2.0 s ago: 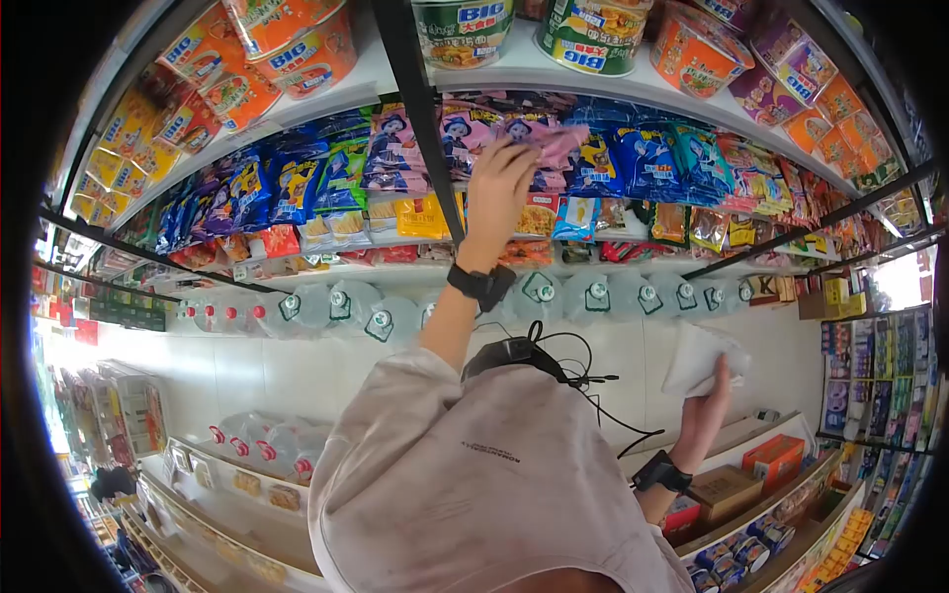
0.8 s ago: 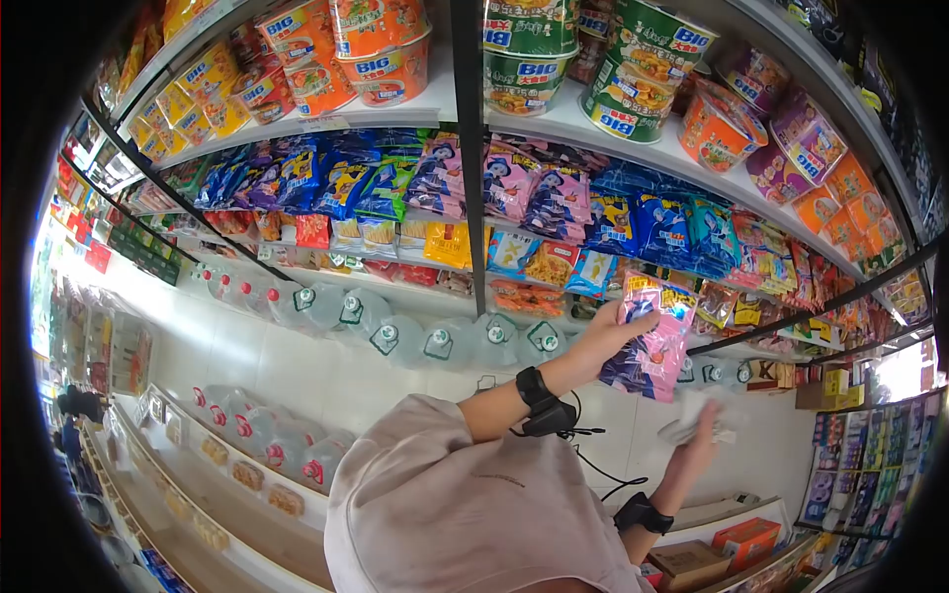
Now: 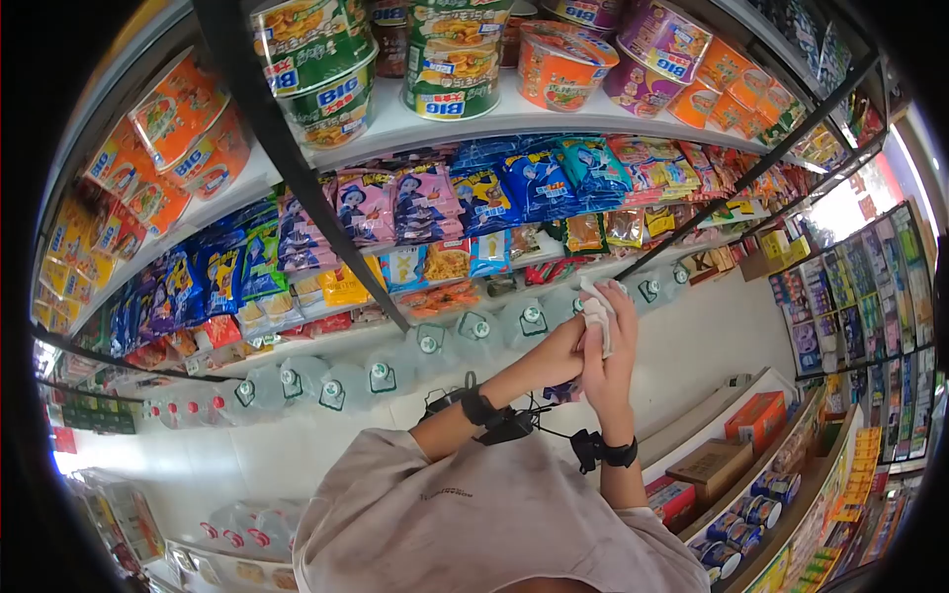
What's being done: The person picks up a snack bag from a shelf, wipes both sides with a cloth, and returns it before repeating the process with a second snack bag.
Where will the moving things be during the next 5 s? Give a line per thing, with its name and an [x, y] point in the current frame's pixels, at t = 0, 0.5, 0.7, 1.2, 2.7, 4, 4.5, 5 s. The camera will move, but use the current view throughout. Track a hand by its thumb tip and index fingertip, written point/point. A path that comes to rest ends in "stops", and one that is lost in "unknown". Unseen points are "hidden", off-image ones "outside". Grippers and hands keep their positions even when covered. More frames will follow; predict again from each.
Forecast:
white cloth: [596, 314] [564, 319] [629, 318] [646, 346] [586, 342] [517, 300] [543, 278] [492, 331]
pink snack bag: [575, 348] [567, 282] [588, 306] [644, 298] [594, 272] [502, 319] [503, 333] [456, 277]
left hand: [602, 350]/[612, 312] [531, 247]/[568, 250] [546, 255]/[573, 257] [626, 318]/[605, 254] [561, 255]/[588, 258] [498, 270]/[527, 277] [496, 292]/[525, 294] [435, 248]/[475, 250]
right hand: [601, 322]/[604, 288] [553, 352]/[552, 315] [623, 315]/[619, 291] [628, 351]/[637, 331] [583, 362]/[586, 322] [504, 291]/[507, 257] [527, 277]/[530, 257] [498, 348]/[490, 312]

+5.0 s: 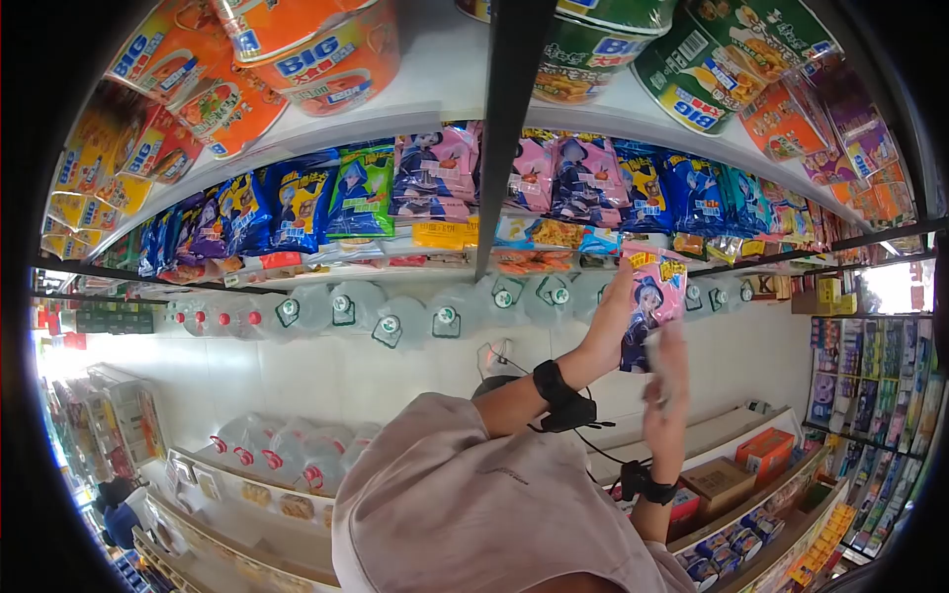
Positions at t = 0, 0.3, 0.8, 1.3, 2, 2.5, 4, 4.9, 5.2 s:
white cloth: [660, 365] [703, 394] [741, 479] [707, 585] outside [730, 486] [753, 385] [772, 451] [762, 464]
pink snack bag: [651, 307] [671, 342] [669, 404] [691, 520] outside stops
pink snack bag: [587, 179] [587, 179] [587, 179] [587, 179] [587, 179] [587, 179] [708, 310] [693, 402] [703, 414]
left hand: [628, 261]/[658, 270] [679, 302]/[691, 314] [742, 407]/[739, 404] [735, 546]/[729, 535] [740, 516]/[733, 511] [652, 301]/[657, 292] [713, 341]/[717, 336] [753, 429]/[753, 415] [755, 420]/[744, 427]
right hand: [659, 383]/[664, 346] [700, 381]/[701, 369] [738, 475]/[732, 470] [709, 585]/[707, 573] outside [745, 492]/[745, 481] [750, 377]/[742, 356] [771, 439]/[767, 434] [765, 454]/[769, 449]

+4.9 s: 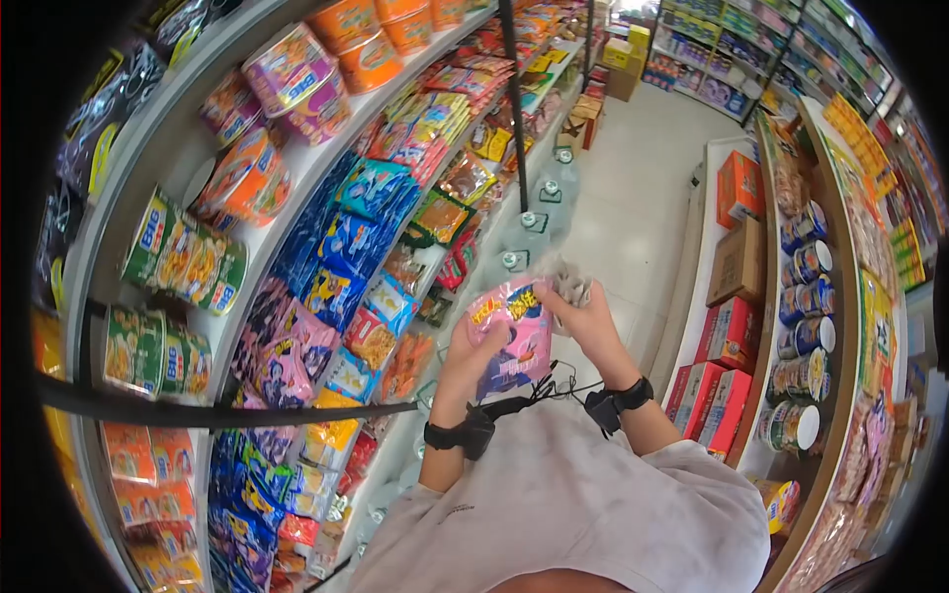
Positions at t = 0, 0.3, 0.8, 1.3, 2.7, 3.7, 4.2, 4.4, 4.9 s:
white cloth: [569, 285] [588, 300] [544, 281] [548, 261] [550, 285] [469, 320] [520, 350] [624, 307] [754, 339]
pink snack bag: [510, 335] [549, 323] [554, 294] [521, 305] [478, 269] [360, 345] [420, 330] [498, 328] [701, 330]
left hand: [500, 318]/[502, 302] [506, 303]/[525, 310] [474, 292]/[499, 278] [463, 281]/[479, 269] [435, 275]/[424, 254] [346, 340]/[356, 322] [396, 320]/[399, 299] [499, 321]/[494, 298] [701, 322]/[691, 307]
right hand: [539, 289]/[539, 288] [569, 296]/[573, 284] [524, 309]/[539, 258] [531, 278]/[527, 268] [516, 305]/[515, 261] [433, 327]/[443, 322] [491, 351]/[497, 344] [612, 298]/[608, 292] [736, 346]/[743, 329]

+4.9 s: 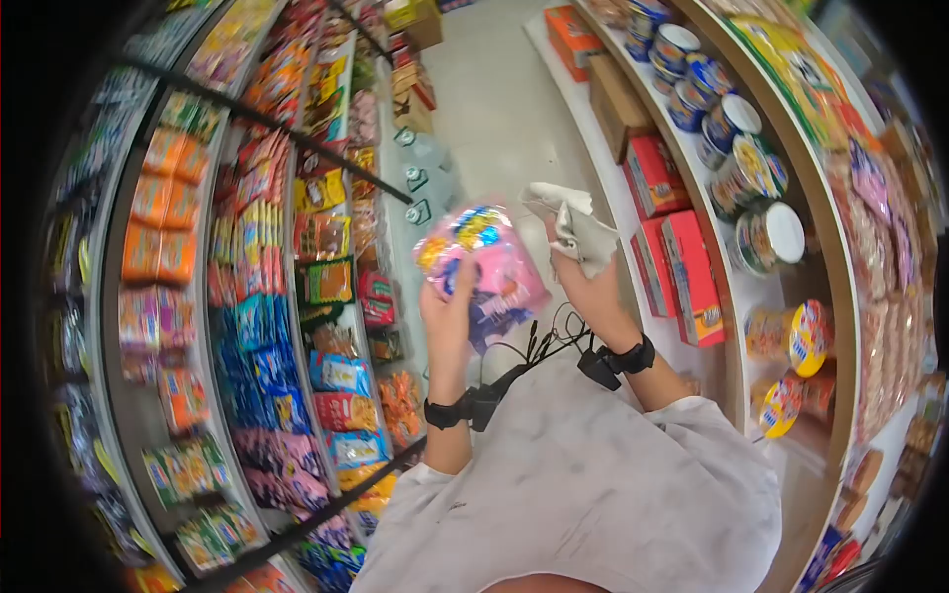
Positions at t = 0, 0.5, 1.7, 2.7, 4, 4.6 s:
white cloth: [572, 224] hidden [705, 245] [573, 289] [527, 244] [377, 351]
pink snack bag: [482, 274] [747, 228] [628, 200] [467, 288] hidden hidden
left hand: [475, 267]/[467, 254] [701, 285]/[732, 262] [606, 196]/[606, 186] [396, 284]/[409, 261] [309, 429]/[311, 410] [319, 504]/[322, 494]
right hand: [549, 252]/[546, 226] [762, 233]/[712, 184] [673, 264]/[688, 222] [561, 335]/[545, 320] [528, 235]/[524, 221] [360, 349]/[363, 332]

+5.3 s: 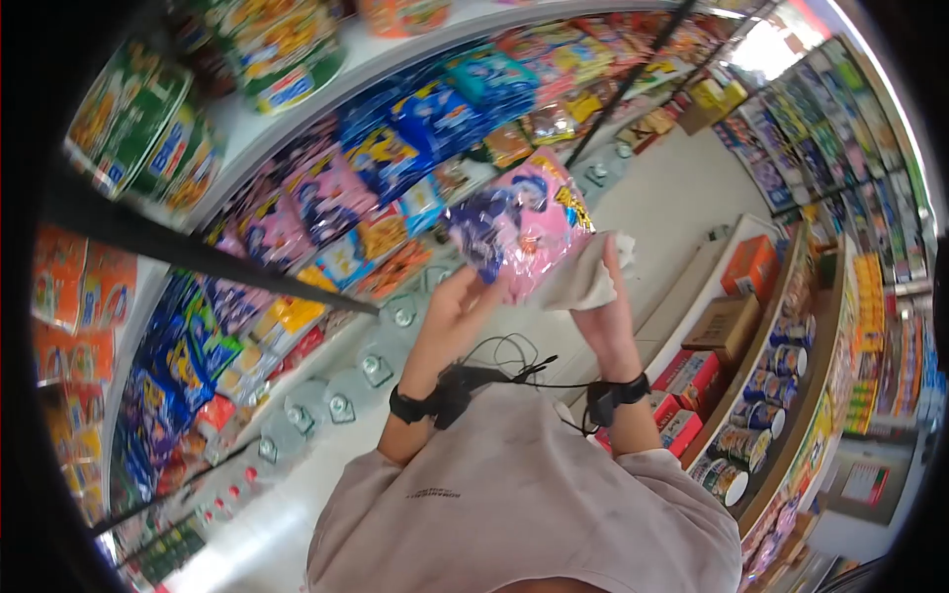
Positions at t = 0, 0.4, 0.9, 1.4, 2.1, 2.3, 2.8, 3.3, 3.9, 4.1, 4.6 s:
white cloth: [590, 274] [687, 315] [702, 345] [729, 327] [715, 308] [664, 339] [707, 340] [707, 336] [717, 351] [740, 342] [734, 353]
pink snack bag: [522, 225] [673, 297] [699, 369] [728, 356] [723, 346] [687, 310] [727, 312] [731, 321] [735, 326] [740, 326] [752, 371]
left hand: [497, 287]/[503, 270] [583, 328]/[583, 284] [642, 315]/[642, 308] [675, 301]/[676, 293] [676, 290]/[686, 290] [628, 251]/[652, 257] [669, 265]/[659, 251] [684, 272]/[687, 268] [690, 296]/[684, 271] [694, 309]/[688, 284] [691, 360]/[716, 333]
right hand: [606, 246]/[584, 234] [681, 291]/[673, 276] [694, 329]/[688, 323] [718, 334]/[721, 320] [693, 324]/[702, 302] [649, 362]/[665, 328] [695, 334]/[697, 315] [692, 339]/[718, 309] [706, 344]/[703, 332] [732, 336]/[725, 325] [736, 351]/[718, 331]

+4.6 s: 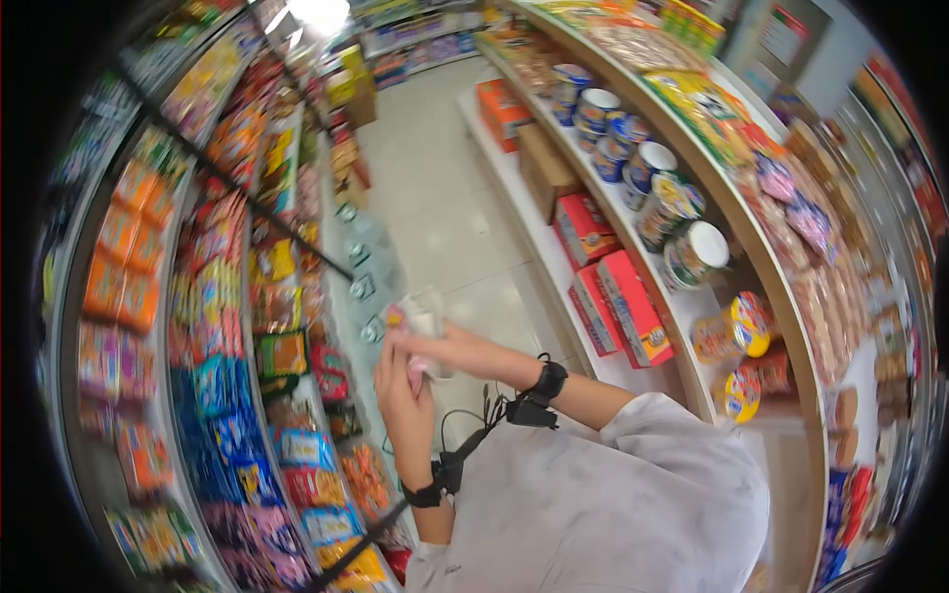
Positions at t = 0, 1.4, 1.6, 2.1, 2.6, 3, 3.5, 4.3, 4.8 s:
white cloth: [424, 323] [617, 259] [629, 227] [586, 233] [549, 263] [490, 336] [507, 334] [645, 245] [825, 281]
pink snack bag: [412, 348] [599, 311] [575, 284] [548, 293] [427, 308] [405, 320] [429, 314] [582, 242] [843, 254]
left hand: [422, 373]/[400, 335] [590, 308]/[579, 296] [571, 282]/[561, 271] [539, 288]/[533, 286] [416, 316]/[409, 306] [395, 329]/[377, 315] [404, 319]/[403, 301] [523, 276]/[528, 270] [481, 278]/[488, 275]
right hand: [402, 342]/[395, 336] [606, 275]/[602, 262] [622, 225]/[613, 227] [575, 242]/[572, 237] [547, 245]/[538, 247] [456, 342]/[455, 337] [469, 347]/[470, 345] [636, 239]/[630, 234] [843, 276]/[839, 275]

